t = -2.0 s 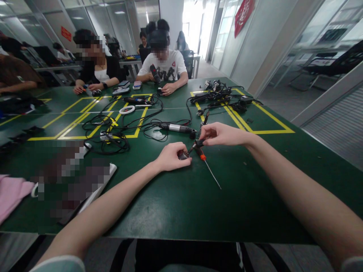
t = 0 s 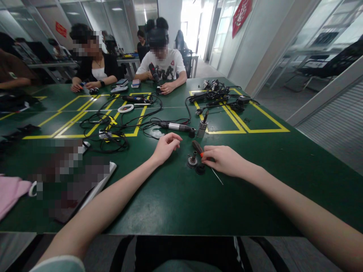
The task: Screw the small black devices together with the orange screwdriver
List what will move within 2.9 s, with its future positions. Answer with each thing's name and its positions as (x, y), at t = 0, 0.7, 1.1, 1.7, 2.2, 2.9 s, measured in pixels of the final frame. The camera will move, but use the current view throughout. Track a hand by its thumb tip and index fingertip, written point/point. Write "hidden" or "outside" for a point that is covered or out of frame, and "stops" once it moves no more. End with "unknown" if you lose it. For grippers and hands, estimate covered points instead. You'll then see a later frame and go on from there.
small black plastic bracket: (200, 169) (200, 169) (200, 169) (198, 158) (198, 161) (196, 161)
left hand: (179, 142)/(181, 142) (180, 143)/(182, 143) (180, 143)/(182, 143) (201, 170)/(197, 168) (195, 158)/(199, 159) (196, 163)/(198, 160)
right hand: (203, 161)/(204, 165) (204, 161)/(203, 164) (204, 175)/(200, 174) (202, 160)/(202, 162) (203, 165)/(200, 168) (196, 160)/(194, 164)

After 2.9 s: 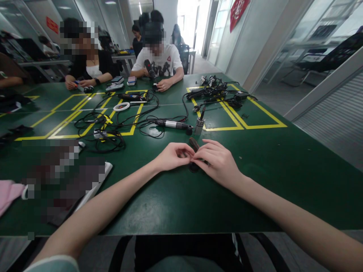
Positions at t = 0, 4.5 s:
left hand: (194, 161)/(195, 158) (180, 146)/(181, 146)

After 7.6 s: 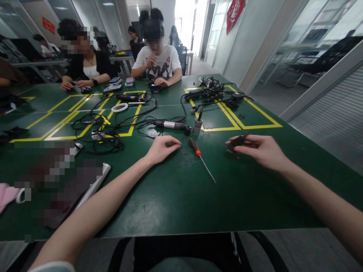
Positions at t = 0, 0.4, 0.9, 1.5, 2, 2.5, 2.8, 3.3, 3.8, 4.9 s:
orange and black screwdriver: (199, 154) (199, 154) (199, 154) (199, 154) (199, 154) (196, 147) (208, 138) (193, 122) stops
round black base with post: (231, 147) (184, 153) stops
small black plastic bracket: (238, 141) (190, 153) (192, 153) (192, 152) (190, 153) (179, 153) stops
left hand: (180, 145)/(181, 146) (180, 146)/(182, 147) (185, 154)/(185, 155) (186, 155)/(184, 157) (186, 157)/(191, 147) (189, 158)/(191, 148) stops
right hand: (219, 149)/(214, 144) (177, 158)/(180, 155) (179, 156)/(182, 156) (178, 158)/(185, 157) (182, 159)/(182, 155) (195, 148)/(196, 136) (200, 135)/(195, 119) (189, 128)/(188, 95) (189, 130)/(189, 102) (190, 132)/(190, 105)

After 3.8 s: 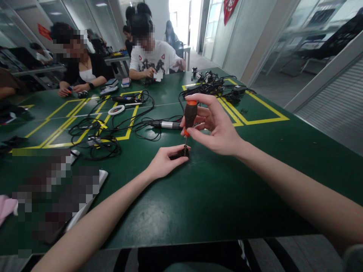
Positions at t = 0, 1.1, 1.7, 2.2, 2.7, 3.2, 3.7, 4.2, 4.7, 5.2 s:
orange and black screwdriver: (188, 125) (189, 126) (190, 127) (189, 132) stops
left hand: (189, 160)/(191, 149) (190, 160)/(192, 149) (189, 160)/(191, 150) (189, 159)/(191, 154) (190, 160)/(192, 151) (189, 160)/(192, 151) (189, 162)/(192, 150) (187, 163)/(191, 151) (181, 159)/(193, 153) (182, 158)/(191, 153)
right hand: (186, 131)/(184, 101) (187, 133)/(185, 104) (186, 135)/(186, 106) (188, 138)/(172, 119) (184, 130)/(177, 127) (185, 121)/(183, 128) (182, 121)/(181, 122) (182, 126)/(178, 122) (176, 125)/(173, 117) (179, 125)/(176, 120)

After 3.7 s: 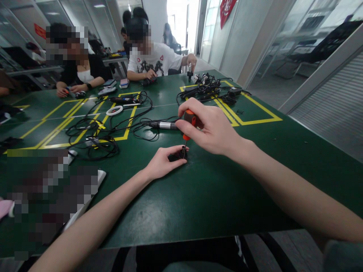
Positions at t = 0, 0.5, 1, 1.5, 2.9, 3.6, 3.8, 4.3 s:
left hand: (187, 161)/(190, 150) (185, 163)/(189, 151) (179, 159)/(190, 153) (180, 157)/(189, 153) (175, 153)/(184, 151) (178, 153)/(182, 156) (178, 153)/(181, 157) (179, 150)/(178, 149)
right hand: (179, 121)/(179, 121) (179, 126)/(176, 122) (174, 125)/(171, 118) (177, 124)/(173, 120) (176, 126)/(170, 124) (177, 125)/(170, 121) (179, 124)/(169, 120) (175, 126)/(165, 120)

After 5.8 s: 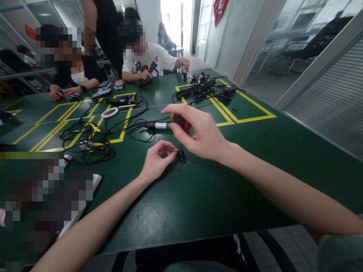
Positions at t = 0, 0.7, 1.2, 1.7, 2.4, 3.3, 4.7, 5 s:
orange and black screwdriver: (180, 127) (181, 128) (181, 129) (179, 133) (178, 132) (179, 129) (180, 137) (180, 136)
small black plastic bracket: (176, 155) (176, 155) (176, 155) (175, 157) (172, 159) stops
left hand: (177, 152)/(173, 150) (178, 155)/(174, 151) (176, 156)/(175, 153) (175, 160)/(182, 150) (181, 163)/(184, 156) (177, 167)/(186, 157) (185, 168)/(185, 160) (185, 167)/(185, 160)
right hand: (172, 125)/(159, 118) (173, 125)/(160, 118) (175, 126)/(161, 117) (172, 125)/(159, 111) (171, 124)/(159, 113) (172, 129)/(158, 117) (172, 127)/(163, 126) (176, 126)/(160, 120)

